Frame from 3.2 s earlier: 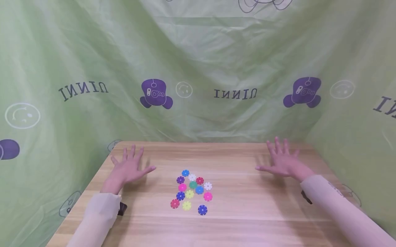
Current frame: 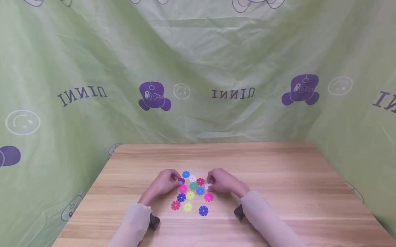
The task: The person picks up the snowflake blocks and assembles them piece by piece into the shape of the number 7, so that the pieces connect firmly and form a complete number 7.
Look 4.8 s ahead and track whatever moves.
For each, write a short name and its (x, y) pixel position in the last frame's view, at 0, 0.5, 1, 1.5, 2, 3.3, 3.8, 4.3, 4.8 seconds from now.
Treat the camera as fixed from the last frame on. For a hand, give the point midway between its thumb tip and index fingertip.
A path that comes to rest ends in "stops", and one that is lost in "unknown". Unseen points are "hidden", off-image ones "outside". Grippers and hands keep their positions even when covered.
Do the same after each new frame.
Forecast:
purple snowflake block: (181, 181) (181, 181) (182, 180) (188, 179) (196, 179) (204, 179) (206, 177) stops
white snowflake block: (208, 187) (207, 187) (208, 185) (208, 182) (209, 178) (210, 179) (212, 176) stops
left hand: (181, 183) (180, 184) (181, 182) (187, 182) (194, 180) (203, 179) (206, 177) (206, 178) (197, 180)
right hand: (208, 189) (208, 190) (209, 189) (209, 184) (210, 180) (212, 181) (213, 180) stops

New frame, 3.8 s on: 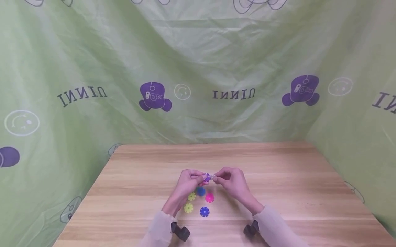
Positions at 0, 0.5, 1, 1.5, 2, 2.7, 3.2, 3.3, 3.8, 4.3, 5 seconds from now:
purple snowflake block: (207, 178) (207, 178) (208, 176) (208, 175) (209, 174) (210, 173) (211, 173) stops
white snowflake block: (213, 177) (214, 177) (214, 175) (215, 174) (216, 173) (217, 173) stops
red snowflake block: (177, 206) (177, 206) (177, 206) (177, 206) (177, 206) (178, 204) (186, 199) (189, 195) (198, 177) (203, 173) (207, 173)
left hand: (207, 178) (207, 178) (198, 181) (188, 192) (183, 202) (179, 209) (185, 202) (188, 196) (197, 179) (202, 173) (207, 174)
right hand: (214, 180) (215, 180) (215, 177) (216, 177) (217, 175) (218, 175) (219, 174) stops

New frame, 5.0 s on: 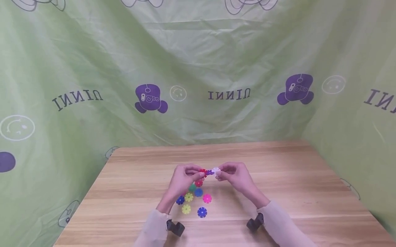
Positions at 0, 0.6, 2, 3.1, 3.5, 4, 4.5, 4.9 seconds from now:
dark blue snowflake block: (202, 212) (202, 212) (202, 209) (195, 169) stops
left hand: (204, 174) (204, 187) (203, 213) (193, 170) stops

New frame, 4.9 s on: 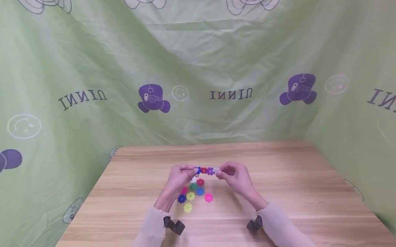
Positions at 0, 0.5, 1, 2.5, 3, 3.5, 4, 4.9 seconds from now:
purple snowflake block: (210, 171) (210, 172) (211, 169) (214, 165) stops
white snowflake block: (217, 172) (217, 172) (218, 169) (221, 166) stops
dark blue snowflake block: (182, 198) (182, 198) (182, 198) (183, 197) (183, 198) (188, 192) (193, 171) (197, 167)
left hand: (197, 171) (197, 171) (197, 169) (183, 201) (182, 201) (186, 194) (191, 171) (195, 168)
right hand: (217, 174) (217, 174) (218, 172) (222, 167) stops

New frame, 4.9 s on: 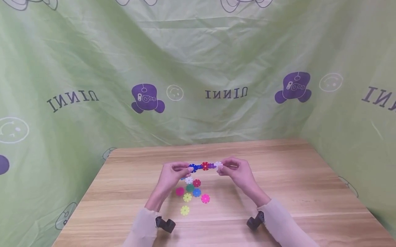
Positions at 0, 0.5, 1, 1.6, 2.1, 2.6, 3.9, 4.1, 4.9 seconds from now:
purple snowflake block: (212, 165) (211, 170) (208, 181) (213, 171) stops
white snowflake block: (218, 165) (217, 172) (212, 185) (214, 178) stops
red snowflake block: (205, 165) (204, 168) (204, 174) (211, 164) stops
dark blue snowflake block: (199, 167) (198, 167) (199, 170) (208, 159) (212, 157) (211, 156) (213, 155) (214, 156) (211, 158)
dark blue snowflake block: (193, 168) (192, 166) (194, 166) (205, 153) (210, 150) (209, 150) (211, 149) (212, 150) (210, 153)
light blue snowflake block: (182, 177) (182, 177) (182, 177) (182, 177) (182, 177) (183, 175) (204, 173) (205, 174) (208, 176)
left hand: (191, 169) (190, 166) (193, 165) (191, 170) (181, 178) (182, 176) (204, 175) (205, 177) (208, 180)
right hand: (220, 167) (218, 173) (213, 186) (216, 179) stops

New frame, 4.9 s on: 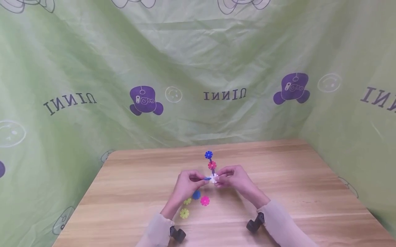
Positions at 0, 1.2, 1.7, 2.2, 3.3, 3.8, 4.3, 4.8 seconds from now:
white snowflake block: hidden hidden hidden hidden (189, 185) (191, 184) (197, 179) (196, 179)
left hand: (207, 182) (208, 185) (208, 185) (192, 179) (189, 187) (191, 185) (195, 179) (195, 179)

